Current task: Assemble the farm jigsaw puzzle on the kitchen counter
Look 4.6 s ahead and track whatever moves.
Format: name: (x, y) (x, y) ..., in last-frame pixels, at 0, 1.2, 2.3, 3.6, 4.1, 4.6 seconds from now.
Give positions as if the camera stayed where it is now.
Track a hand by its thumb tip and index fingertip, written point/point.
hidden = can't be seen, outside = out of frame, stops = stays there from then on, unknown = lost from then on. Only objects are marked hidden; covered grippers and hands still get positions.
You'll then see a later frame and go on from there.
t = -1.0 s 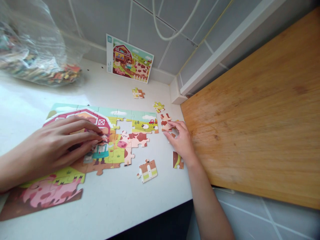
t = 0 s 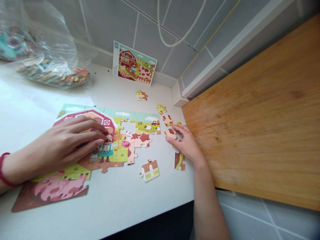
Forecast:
pink cow-body puzzle piece with brown spots: (171, 134) (177, 136) (174, 145) (173, 146) hidden hidden
cow puzzle piece with yellow-green straight edge: (168, 120) (168, 120) (168, 120) (164, 127) (141, 151) (140, 154)
left hand: (98, 142)/(109, 141) (96, 142)/(107, 142) (98, 143)/(109, 142) (101, 145)/(111, 142) (109, 182)/(129, 169) (110, 187)/(130, 166)
right hand: (166, 138)/(169, 126) (181, 125)/(183, 125) (172, 130)/(173, 128) (165, 135)/(167, 122) (148, 160)/(140, 158) (146, 161)/(140, 161)

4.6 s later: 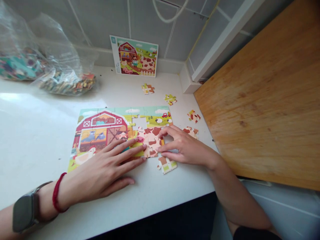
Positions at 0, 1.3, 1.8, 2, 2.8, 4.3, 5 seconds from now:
cow puzzle piece with yellow-green straight edge: (155, 147) (163, 143) (160, 146) (160, 146) (158, 156) (165, 145) (167, 131)
left hand: (133, 179)/(148, 160) (158, 168)/(161, 161) (147, 161)/(156, 145) (147, 160)/(156, 143) (146, 155)/(153, 137) (147, 156)/(155, 146) (147, 156)/(154, 147)
right hand: (162, 154)/(157, 155) (164, 150)/(169, 145) (165, 154)/(165, 145) (165, 154)/(167, 146) (164, 151)/(164, 146) (170, 151)/(161, 138) (172, 137)/(165, 136)

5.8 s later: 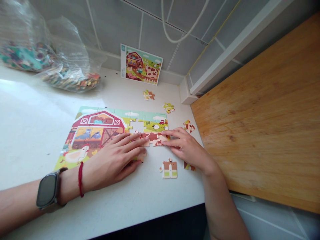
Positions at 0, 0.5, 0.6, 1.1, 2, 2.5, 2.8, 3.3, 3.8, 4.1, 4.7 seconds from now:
cow puzzle piece with yellow-green straight edge: (162, 139) (162, 140) (162, 139) (161, 139) (162, 139) (162, 139) (163, 139) (162, 140) (167, 146) (178, 146) (179, 141)
right hand: (169, 145)/(159, 145) (164, 148)/(159, 147) (162, 148)/(158, 146) (162, 144)/(157, 143) (167, 139)/(162, 131) (163, 145)/(161, 135) (162, 145)/(161, 134) (164, 146)/(162, 132) (169, 152)/(166, 141) (178, 151)/(176, 137) (172, 174)/(172, 160)

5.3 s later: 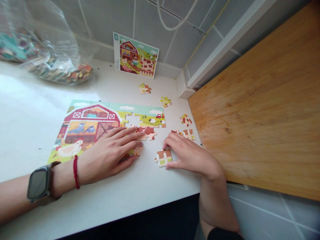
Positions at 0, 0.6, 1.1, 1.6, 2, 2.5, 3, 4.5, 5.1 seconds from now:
cow-rump puzzle piece with green grass: (186, 120) (186, 120) (186, 120) (186, 120) (186, 120) (186, 120) (186, 120) (164, 127) (161, 132)
brown puzzle piece with green stripe: (185, 157) (185, 157) (190, 163) (185, 179) (194, 163) (192, 138) (194, 136) (190, 152) (190, 152)
left hand: (135, 157)/(142, 145) (136, 156)/(142, 146) (136, 156)/(142, 145) (135, 156)/(141, 146) (133, 156)/(140, 146) (135, 155)/(141, 145) (135, 155)/(141, 146) (133, 157)/(141, 156) (132, 158)/(140, 157)
right hand: (166, 165)/(166, 151) (193, 128)/(193, 128) (182, 160)/(190, 163) (183, 179)/(187, 172) (190, 159)/(193, 154) (186, 138)/(191, 133) (187, 133)/(190, 126) (165, 126)/(164, 123) (165, 124)/(166, 123)

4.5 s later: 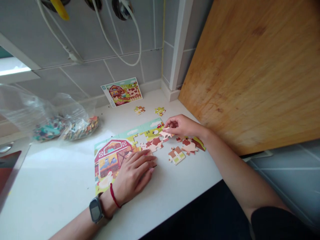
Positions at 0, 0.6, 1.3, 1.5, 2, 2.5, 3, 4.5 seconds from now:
left hand: (151, 169)/(157, 165) (151, 170)/(157, 167) (151, 169)/(156, 167) (151, 169)/(156, 167) (151, 176)/(158, 175) (160, 193)/(153, 202) (159, 189)/(151, 201) (160, 189)/(152, 200)
right hand: (166, 133)/(164, 130) (166, 130)/(167, 130) (163, 137)/(167, 136) (162, 136)/(167, 135) (171, 108)/(178, 116) (167, 113)/(174, 119) (172, 145)/(173, 139) (174, 136)/(172, 134)

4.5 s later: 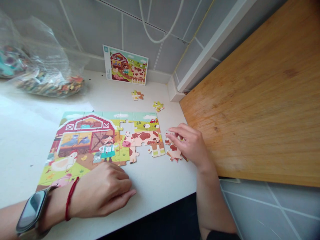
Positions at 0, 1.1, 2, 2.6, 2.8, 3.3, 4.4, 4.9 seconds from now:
cow puzzle piece with yellow-green straight edge: (170, 139) (170, 139) (160, 150) (157, 150) (160, 150) (160, 148) (158, 150) (158, 150)
white fence puzzle piece: (157, 149) (157, 149) (157, 149) (157, 149) (157, 149) (157, 149) (152, 190) (146, 185)
left hand: (132, 190)/(118, 200) (148, 178)/(150, 174) (152, 176)/(159, 167) (149, 173)/(159, 157) (150, 173)/(159, 156) (150, 172)/(158, 154) (154, 180)/(149, 178) (142, 196)/(140, 181)
right hand: (167, 137)/(165, 134) (172, 140)/(172, 135) (159, 146)/(162, 144) (162, 151)/(157, 143) (163, 147)/(160, 145) (164, 148)/(162, 150) (182, 127)/(178, 130) (180, 127)/(176, 130)

